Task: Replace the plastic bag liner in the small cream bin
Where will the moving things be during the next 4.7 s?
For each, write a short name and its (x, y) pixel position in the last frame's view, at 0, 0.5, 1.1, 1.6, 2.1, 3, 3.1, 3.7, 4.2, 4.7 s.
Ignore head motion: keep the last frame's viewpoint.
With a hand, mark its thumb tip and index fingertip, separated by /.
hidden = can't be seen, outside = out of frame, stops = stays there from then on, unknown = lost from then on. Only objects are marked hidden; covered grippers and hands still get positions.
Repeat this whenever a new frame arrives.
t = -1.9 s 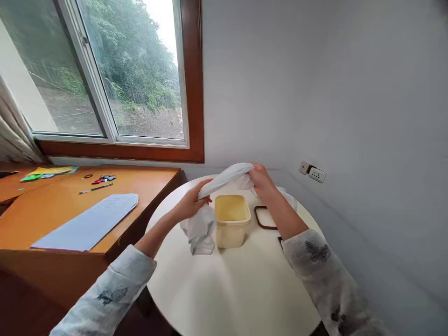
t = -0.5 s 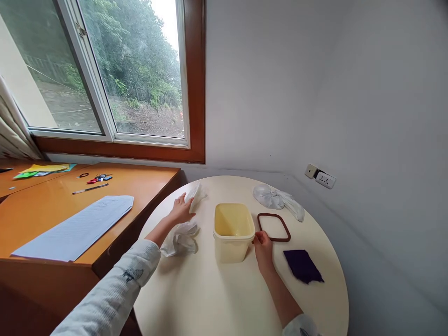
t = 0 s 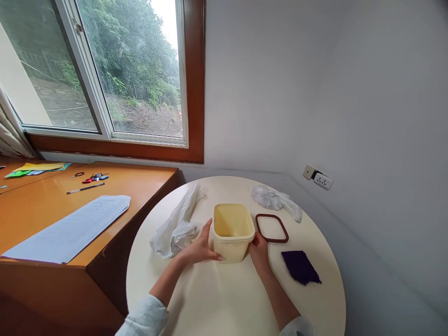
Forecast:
white plastic bag with paper scraps: (273, 200) (273, 200) (273, 200) (273, 200) (273, 200) (273, 200) (273, 200) (265, 193) (278, 199) (263, 265)
small cream bin: (232, 232) (232, 229) (232, 229) (232, 228) (231, 228) (232, 224) (232, 223) (231, 223) (228, 222) (234, 221)
left hand: (220, 259)/(214, 216) (229, 256)/(215, 219) (229, 254)/(214, 219) (228, 253)/(212, 219) (228, 253)/(212, 218) (228, 251)/(214, 218) (227, 252)/(213, 218) (228, 255)/(214, 218) (225, 244)/(211, 218) (222, 244)/(213, 223)
right hand: (246, 239)/(250, 241) (246, 235)/(246, 237) (248, 234)/(249, 237) (247, 234)/(248, 236) (258, 233)/(259, 227) (273, 195)/(273, 189) (271, 195)/(273, 189) (270, 185)/(269, 181) (285, 187)/(281, 181) (281, 250)/(270, 241)

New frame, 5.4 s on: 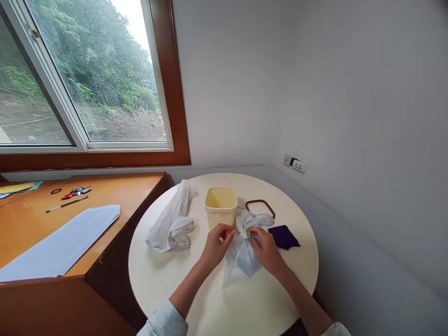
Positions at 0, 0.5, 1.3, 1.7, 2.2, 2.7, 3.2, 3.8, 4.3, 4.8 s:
white plastic bag with paper scraps: (243, 246) (244, 250) (240, 248) (240, 252) (241, 255) (245, 255) (244, 255) (244, 259) (249, 256) (244, 257)
left hand: (233, 232)/(233, 235) (240, 237)/(243, 232) (237, 230)/(242, 228) (238, 229)/(241, 228) (238, 233)/(241, 227) (238, 226)/(238, 228) (234, 229)/(238, 229) (238, 229)/(237, 229) (234, 228)/(235, 229) (235, 226)/(233, 228)
right hand: (254, 239)/(248, 233) (253, 240)/(245, 235) (249, 233)/(246, 232) (250, 233)/(243, 229) (247, 234)/(246, 235) (250, 232)/(247, 226) (249, 233)/(246, 234) (245, 238)/(239, 234) (250, 237)/(250, 239) (243, 243)/(240, 234)

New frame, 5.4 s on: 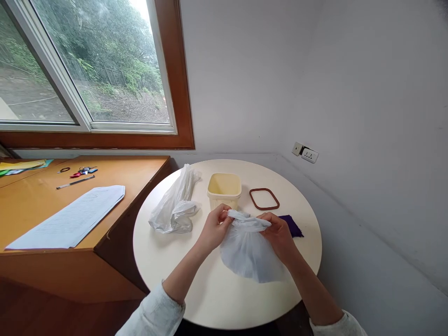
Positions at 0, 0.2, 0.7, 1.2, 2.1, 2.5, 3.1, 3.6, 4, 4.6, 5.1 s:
white plastic bag with paper scraps: (249, 245) (250, 246) (244, 244) (241, 248) (231, 248) (206, 229) (241, 160) (230, 166) (226, 173) (229, 179) (233, 184)
left hand: (236, 214)/(233, 217) (238, 214)/(233, 217) (233, 214)/(228, 216) (232, 221)/(229, 219) (217, 220)/(221, 220) (205, 189)/(203, 194) (230, 123)/(238, 116) (221, 141)/(226, 131) (223, 158)/(226, 149) (223, 183)/(226, 175) (229, 187)/(230, 181)
right hand: (257, 228)/(259, 227) (263, 226)/(266, 227) (259, 226)/(259, 217) (256, 234)/(252, 231) (272, 205)/(267, 199) (245, 240)/(241, 223) (232, 190)/(245, 163) (236, 180)/(238, 164) (241, 178)/(240, 169) (232, 185)/(231, 183) (240, 180)/(234, 176)

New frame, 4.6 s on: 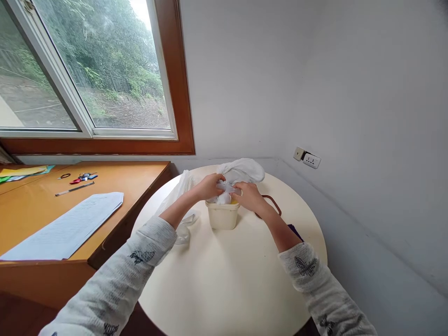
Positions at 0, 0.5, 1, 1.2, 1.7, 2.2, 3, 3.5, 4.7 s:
white plastic bag with paper scraps: (228, 188) (232, 193) (235, 194) (235, 193) (227, 175) (217, 168) (216, 177) (220, 173) (224, 177)
left hand: (222, 191)/(226, 183) (229, 196)/(230, 190) (230, 199)/(233, 190) (228, 198)/(234, 192) (228, 173)/(226, 153) (212, 149)/(204, 138) (210, 162)/(215, 152) (215, 166)/(221, 167) (194, 177)/(186, 185)
right hand: (232, 193)/(231, 192) (240, 189)/(234, 184) (243, 188)/(242, 175) (242, 188)/(241, 183) (241, 165)/(235, 158) (240, 166)/(235, 159) (224, 186)/(223, 184) (228, 151)/(228, 154) (252, 162)/(251, 162)

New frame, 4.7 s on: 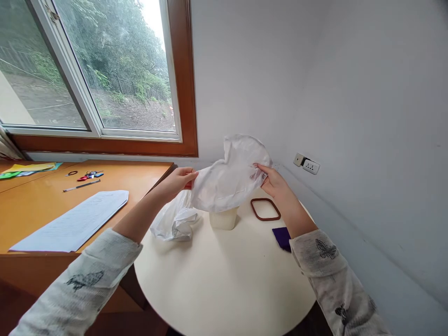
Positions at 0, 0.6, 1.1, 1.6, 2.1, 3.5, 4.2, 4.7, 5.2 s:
white plastic bag with paper scraps: (230, 177) (232, 192) (231, 204) (228, 194) (229, 193) (235, 206) (239, 206) (237, 213) (232, 222)
left hand: (203, 176)/(195, 183) (231, 205)/(231, 172) (211, 184)/(209, 190) (190, 185)/(194, 179) (197, 191)/(200, 189) unknown
right hand: (256, 165)/(255, 165) (245, 166)/(245, 171) (241, 181)/(244, 171) (263, 179)/(263, 180) (265, 169)/(265, 169) (271, 196)/(267, 197) (280, 184)/(273, 185) (277, 203)/(272, 203) (270, 211)/(267, 210)

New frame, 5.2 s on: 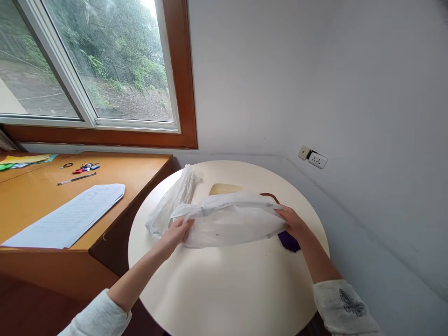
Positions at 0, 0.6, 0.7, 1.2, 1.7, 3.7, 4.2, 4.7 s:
white plastic bag with paper scraps: (231, 221) (229, 217) (228, 214) (225, 212) (226, 218) (228, 220) stops
left hand: (198, 220)/(198, 219) (214, 201)/(210, 195) (211, 193)/(206, 197) (207, 183)/(205, 186) (210, 192)/(209, 191) (205, 189)/(214, 185) (212, 204)/(219, 204) (210, 205)/(214, 204)
right hand: (272, 209)/(268, 207) (251, 201)/(248, 186) (250, 193)/(247, 190) (238, 184)/(240, 187) (245, 188)/(245, 187) unknown

